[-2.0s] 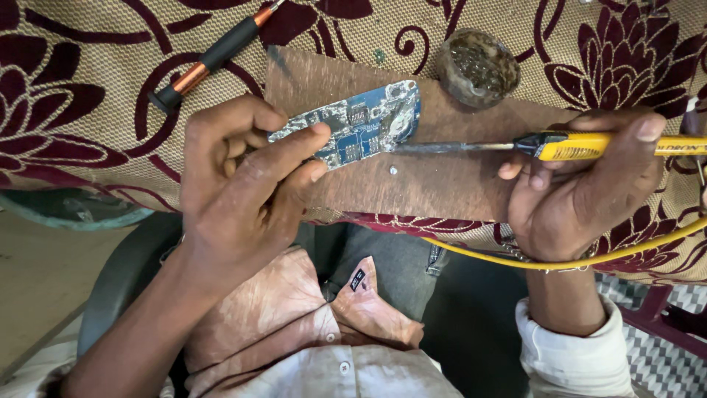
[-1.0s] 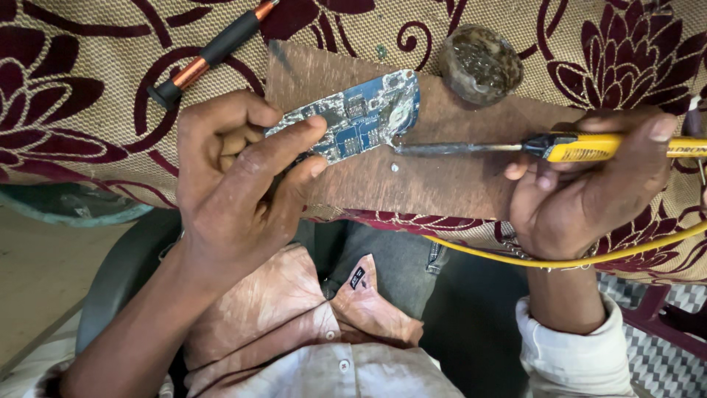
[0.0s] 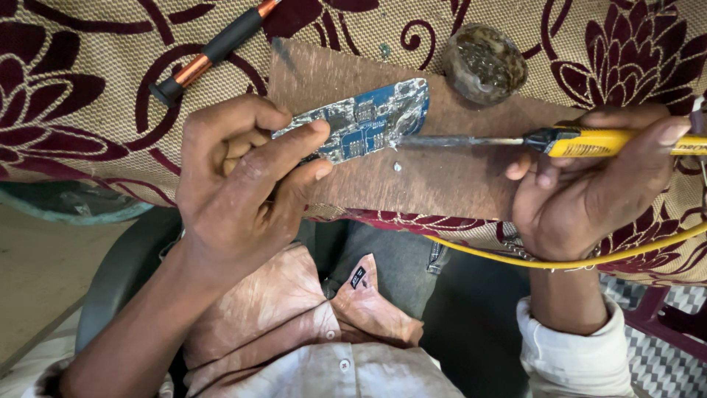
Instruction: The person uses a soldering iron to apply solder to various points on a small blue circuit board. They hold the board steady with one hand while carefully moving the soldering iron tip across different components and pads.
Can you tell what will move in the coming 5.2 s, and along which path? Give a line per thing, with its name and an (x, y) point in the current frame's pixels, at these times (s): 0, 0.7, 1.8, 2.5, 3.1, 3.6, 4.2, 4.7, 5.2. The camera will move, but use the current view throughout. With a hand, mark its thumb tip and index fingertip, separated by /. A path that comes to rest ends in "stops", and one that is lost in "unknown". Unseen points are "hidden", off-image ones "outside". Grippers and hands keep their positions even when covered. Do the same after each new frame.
left hand: (322, 159)/(316, 124) (320, 161)/(313, 128) (323, 161)/(314, 125) (324, 161)/(315, 126) (322, 158)/(315, 127) (318, 157)/(309, 128) (323, 163)/(325, 145) (328, 163)/(330, 148) (316, 157)/(323, 142)
right hand: (676, 156)/(587, 147) (679, 154)/(591, 149) (683, 157)/(600, 151) (686, 164)/(590, 147) (679, 152)/(587, 150) (678, 158)/(589, 151) (685, 160)/(596, 145) (668, 154)/(604, 135) (685, 159)/(611, 140)

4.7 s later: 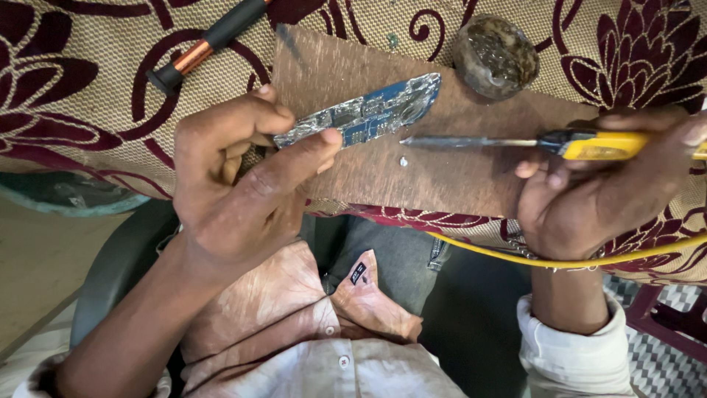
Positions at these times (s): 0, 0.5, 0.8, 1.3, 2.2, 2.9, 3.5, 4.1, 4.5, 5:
small blue circuit board: (358, 117) (359, 116) (360, 117) (363, 120) (364, 116) (365, 117) (350, 96) stops
left hand: (329, 157)/(333, 141) (317, 151)/(325, 135) (331, 148)/(333, 126) (323, 140)/(335, 129) (343, 145)/(329, 108) (339, 148)/(327, 114) (316, 132)/(294, 78) (322, 131)/(294, 74) stops
right hand: (675, 153)/(609, 133) (691, 158)/(616, 138) (695, 165)/(612, 148) (693, 158)/(609, 152) (683, 157)/(601, 139) (688, 151)/(601, 145) (706, 158)/(610, 149) (692, 156)/(606, 153) (687, 156)/(611, 153) (693, 159)/(614, 150)

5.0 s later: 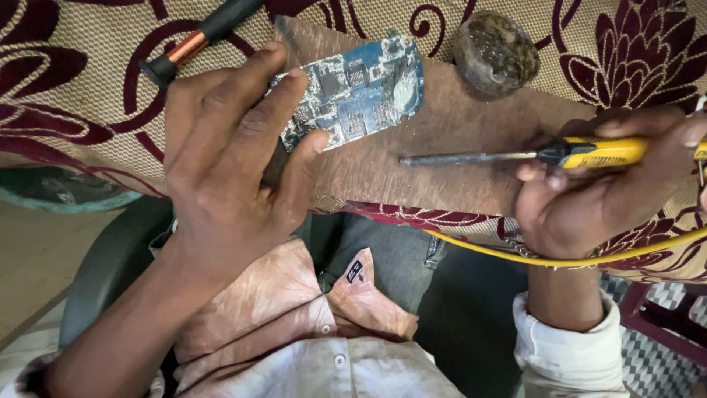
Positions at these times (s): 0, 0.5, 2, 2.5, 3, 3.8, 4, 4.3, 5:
small blue circuit board: (350, 95) (355, 101) (365, 106) (362, 101) (348, 113) (343, 84) stops
left hand: (322, 128)/(293, 73) (320, 137)/(298, 81) (329, 149)/(325, 76) (320, 141)/(298, 58) (293, 146)/(298, 50) (313, 133)/(277, 51) (316, 133)/(277, 54) (316, 133)/(279, 47) (316, 128)/(274, 48)
right hand: (686, 159)/(609, 149) (694, 160)/(611, 150) (695, 174)/(598, 148) outside/(593, 151) (695, 164)/(589, 149) (689, 158)/(587, 156) (691, 158)/(589, 154) (694, 159)/(589, 153) (678, 164)/(606, 142)

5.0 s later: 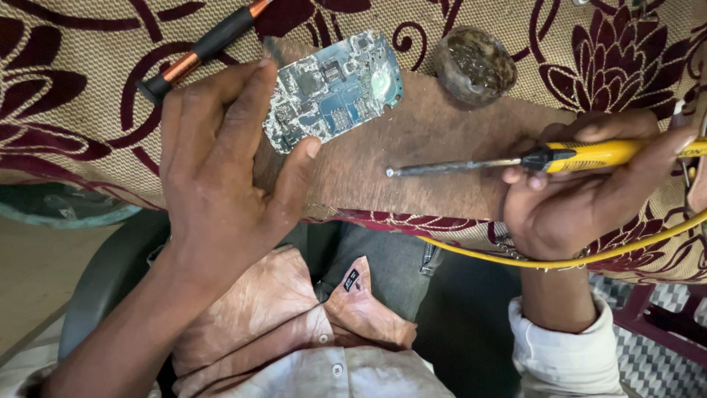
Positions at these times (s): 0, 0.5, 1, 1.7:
small blue circuit board: (333, 92) (333, 93) (337, 96) (340, 104)
yellow soldering iron: (563, 157) (557, 158) (572, 152) (550, 132)
left hand: (309, 140)/(266, 65) (309, 141)/(265, 67) (312, 147)/(273, 73) (317, 152)/(274, 71)
right hand: (660, 167)/(591, 147) (645, 154)/(652, 133) (684, 174)/(588, 158) (647, 161)/(566, 143)

